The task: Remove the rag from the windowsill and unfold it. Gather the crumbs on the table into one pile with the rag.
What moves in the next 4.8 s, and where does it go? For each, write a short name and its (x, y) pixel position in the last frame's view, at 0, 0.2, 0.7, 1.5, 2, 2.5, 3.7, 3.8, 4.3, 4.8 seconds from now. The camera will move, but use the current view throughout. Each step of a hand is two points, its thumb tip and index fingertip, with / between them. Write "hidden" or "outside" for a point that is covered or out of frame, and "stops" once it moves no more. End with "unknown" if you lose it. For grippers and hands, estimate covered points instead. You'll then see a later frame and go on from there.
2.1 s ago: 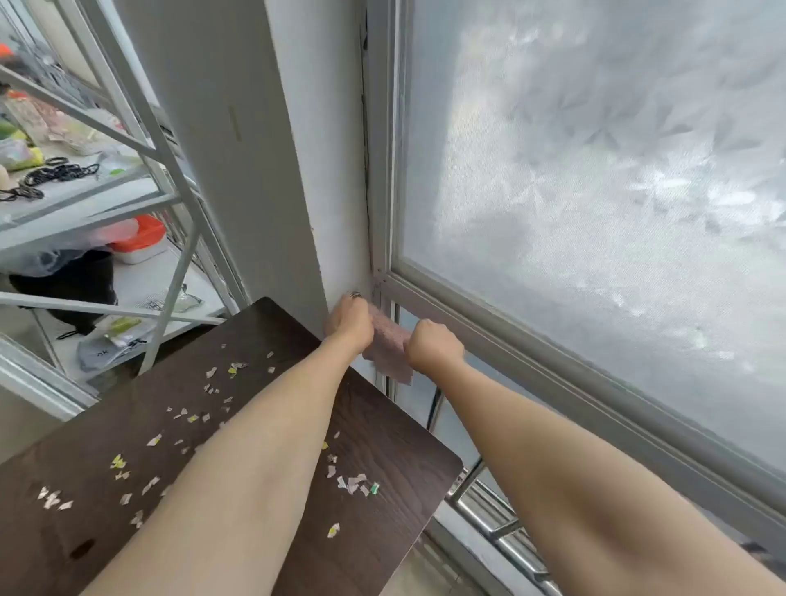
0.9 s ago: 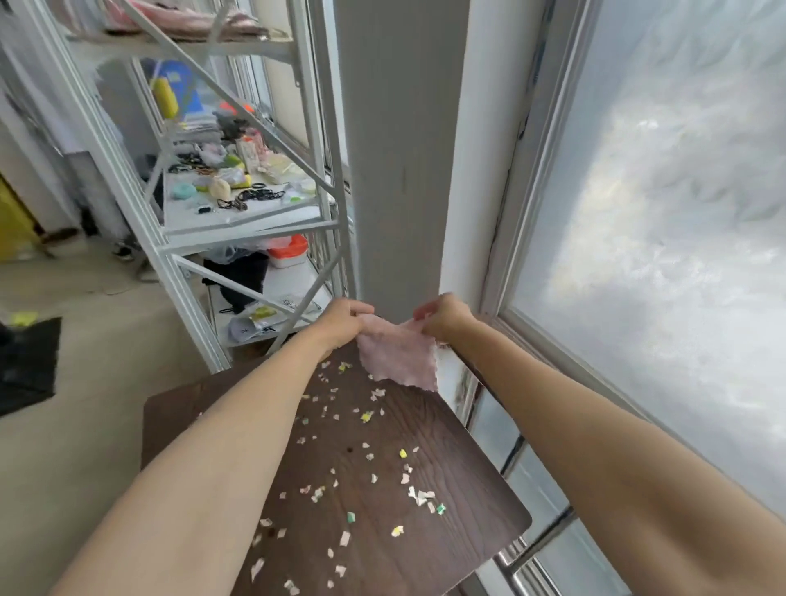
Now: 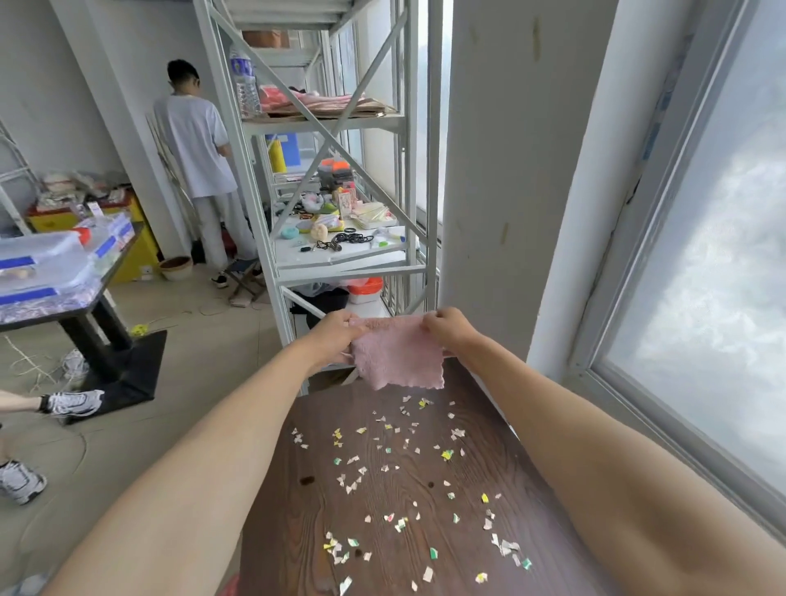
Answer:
pink rag: (398, 353) (395, 353) (381, 341) (386, 381) (405, 416) (440, 416) (401, 426) (404, 421) (440, 377) (380, 402)
colorful paper crumbs: (403, 485) (403, 485) (403, 485) (403, 485) (403, 485) (403, 485) (386, 497) (387, 497) (392, 494) (389, 490)
left hand: (366, 330)/(369, 328) (370, 333)/(355, 318) (350, 355)/(357, 337) (365, 369)/(371, 347) (388, 398)/(384, 385) (375, 434)/(372, 429) (295, 479)/(293, 466) (296, 477)/(293, 464) (281, 496)/(278, 482) (280, 495)/(277, 481)
right hand: (429, 322)/(425, 331) (427, 326)/(418, 333) (410, 349)/(400, 335) (366, 370)/(381, 372) (402, 415)/(412, 420) (442, 411)/(440, 412) (419, 432)/(410, 426) (417, 424)/(412, 423) (446, 384)/(449, 384) (396, 405)/(386, 399)

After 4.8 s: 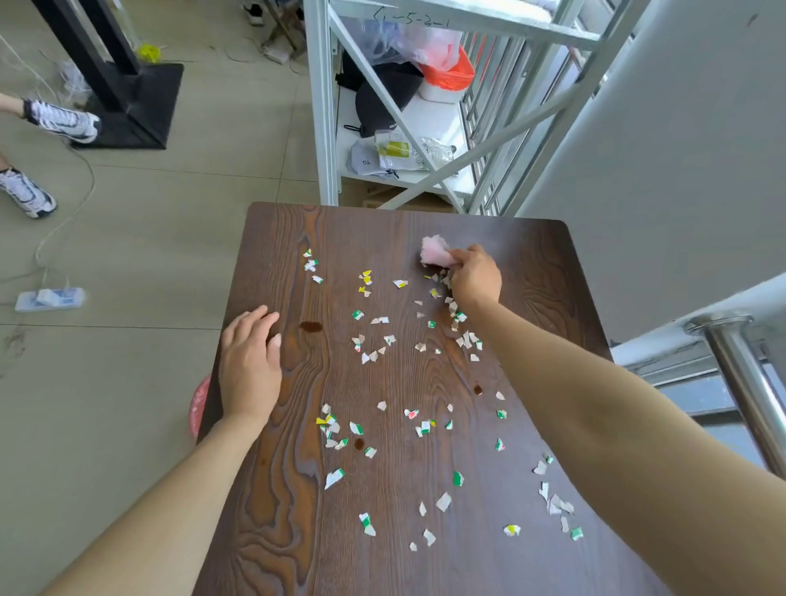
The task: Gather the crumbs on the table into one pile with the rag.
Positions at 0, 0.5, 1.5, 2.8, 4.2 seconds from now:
pink rag: (438, 256) (395, 307) (354, 281) (337, 381) (539, 339)
colorful paper crumbs: (418, 375) (403, 374) (392, 377) (382, 414) (407, 396)
left hand: (272, 337)/(271, 317) (271, 341)/(271, 318) (276, 347)/(278, 323) (265, 365)/(270, 338) (300, 364)/(308, 341)
right hand: (462, 269)/(447, 254) (421, 306)/(409, 305) (378, 276)/(373, 281) (357, 354)/(336, 359) (559, 358)/(549, 341)

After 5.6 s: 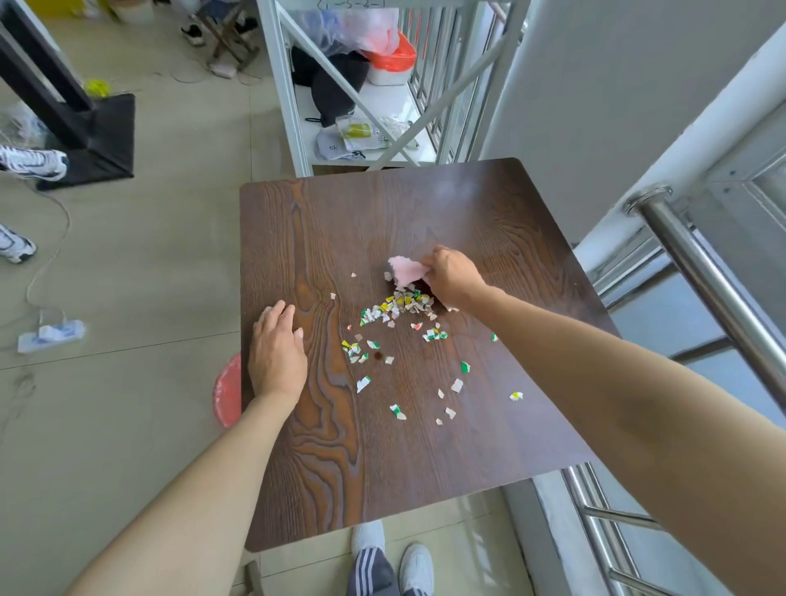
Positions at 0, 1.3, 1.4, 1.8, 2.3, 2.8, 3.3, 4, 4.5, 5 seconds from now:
pink rag: (409, 272) (534, 312) (554, 329) (494, 333) (568, 363) (478, 353) (472, 323) (407, 280) (410, 263) (328, 297)
colorful paper crumbs: (399, 317) (403, 318) (403, 318) (409, 320) (405, 326) (406, 328) (398, 321) (383, 319) (365, 323) (356, 333)
left hand: (294, 332)/(288, 310) (299, 369)/(300, 343) (299, 369)/(300, 345) (301, 369)/(301, 344) (296, 384)/(298, 356) (295, 393)/(297, 362) (294, 394)/(294, 361) (300, 382)/(294, 348) (302, 378)/(295, 346) (303, 372)/(295, 341)
right hand: (438, 275)/(427, 277) (553, 306)/(539, 297) (585, 326)/(564, 319) (512, 359)/(497, 344) (589, 384)/(581, 356) (477, 387)/(486, 373) (479, 334)/(489, 327) (421, 306)/(417, 294) (424, 276)/(423, 261) (355, 287)/(328, 284)

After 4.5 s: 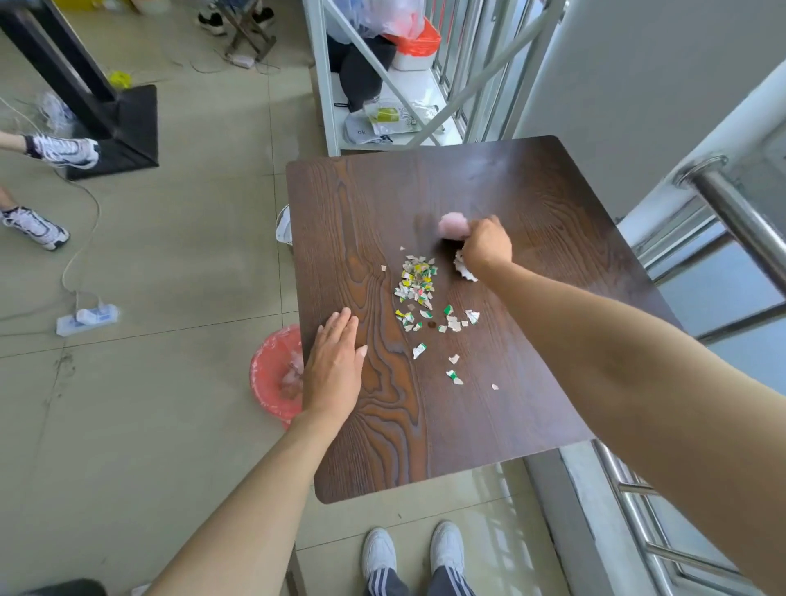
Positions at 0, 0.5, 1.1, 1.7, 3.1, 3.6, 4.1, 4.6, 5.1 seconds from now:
pink rag: (457, 236) (379, 269) (487, 288) (477, 298) (422, 271) (429, 249) (395, 254) (378, 332) (397, 297)
colorful paper crumbs: (419, 291) (411, 301) (411, 301) (411, 301) (384, 277) (385, 278) (373, 290) stops
left hand: (360, 344)/(351, 314) (360, 339)/(350, 309) (356, 357)/(345, 327) (355, 362)/(348, 325) (351, 375)/(334, 343) (354, 368)/(333, 334) (354, 366)/(332, 331) (347, 392)/(320, 353) (345, 394)/(311, 355)
right hand: (472, 248)/(469, 234) (406, 258)/(378, 256) (509, 313)/(500, 296) (493, 315)/(492, 301) (426, 277)/(439, 277) (441, 263)/(442, 255) (420, 265)/(407, 252) (376, 342)/(403, 328) (403, 298)/(427, 301)

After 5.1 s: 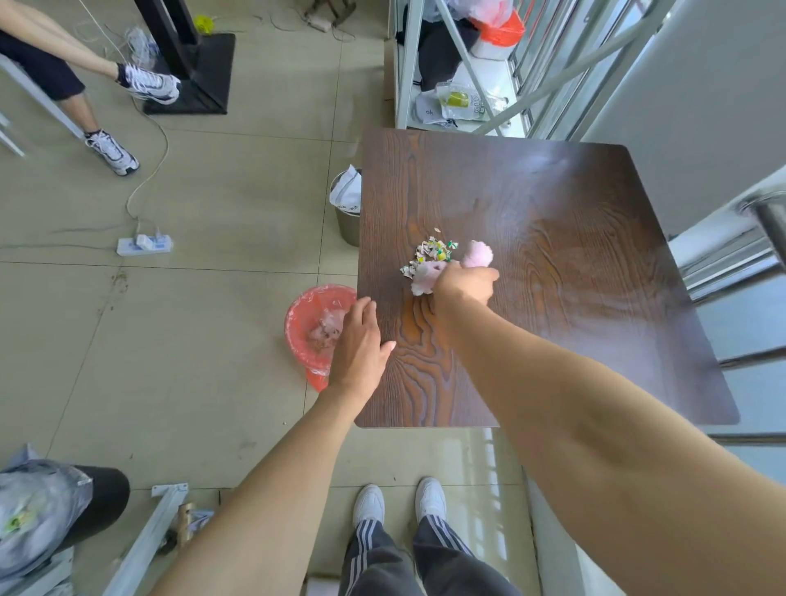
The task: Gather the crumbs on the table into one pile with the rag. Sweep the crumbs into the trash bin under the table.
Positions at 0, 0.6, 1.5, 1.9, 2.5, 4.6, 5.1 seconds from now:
pink rag: (452, 265) (449, 232) (454, 260) (418, 254) (395, 235) (309, 243) (313, 242)
colorful paper crumbs: (429, 253) (423, 254) (399, 257) (393, 250) (378, 245) (322, 332) (322, 332)
left hand: (391, 340)/(369, 300) (404, 330)/(384, 294) (403, 326)/(384, 291) (402, 327)/(381, 293) (403, 318)/(383, 284) unknown
right hand: (458, 268)/(478, 275) (460, 246)/(461, 232) (463, 268)/(460, 251) (419, 261)/(433, 259) (398, 238)/(409, 236) (330, 244)/(325, 227) (326, 243)/(323, 225)

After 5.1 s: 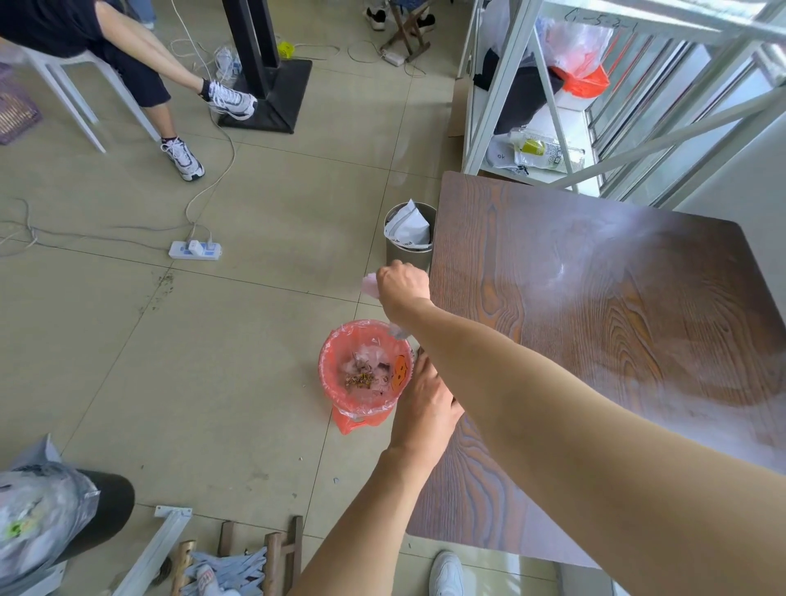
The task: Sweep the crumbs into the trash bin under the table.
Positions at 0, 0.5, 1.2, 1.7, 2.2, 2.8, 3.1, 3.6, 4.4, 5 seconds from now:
pink rag: (375, 290) (383, 293) (381, 271) (362, 286) (370, 300) (413, 275) (451, 248) (467, 240) (426, 263) (426, 261)
right hand: (389, 293)/(388, 272) (404, 278)/(401, 276) (399, 262)/(403, 274) (382, 288)/(387, 282) (387, 280)/(389, 281) (408, 234)/(434, 236) (452, 199)/(468, 219) (475, 213)/(468, 228) (455, 214)/(458, 234) (452, 218)/(458, 230)

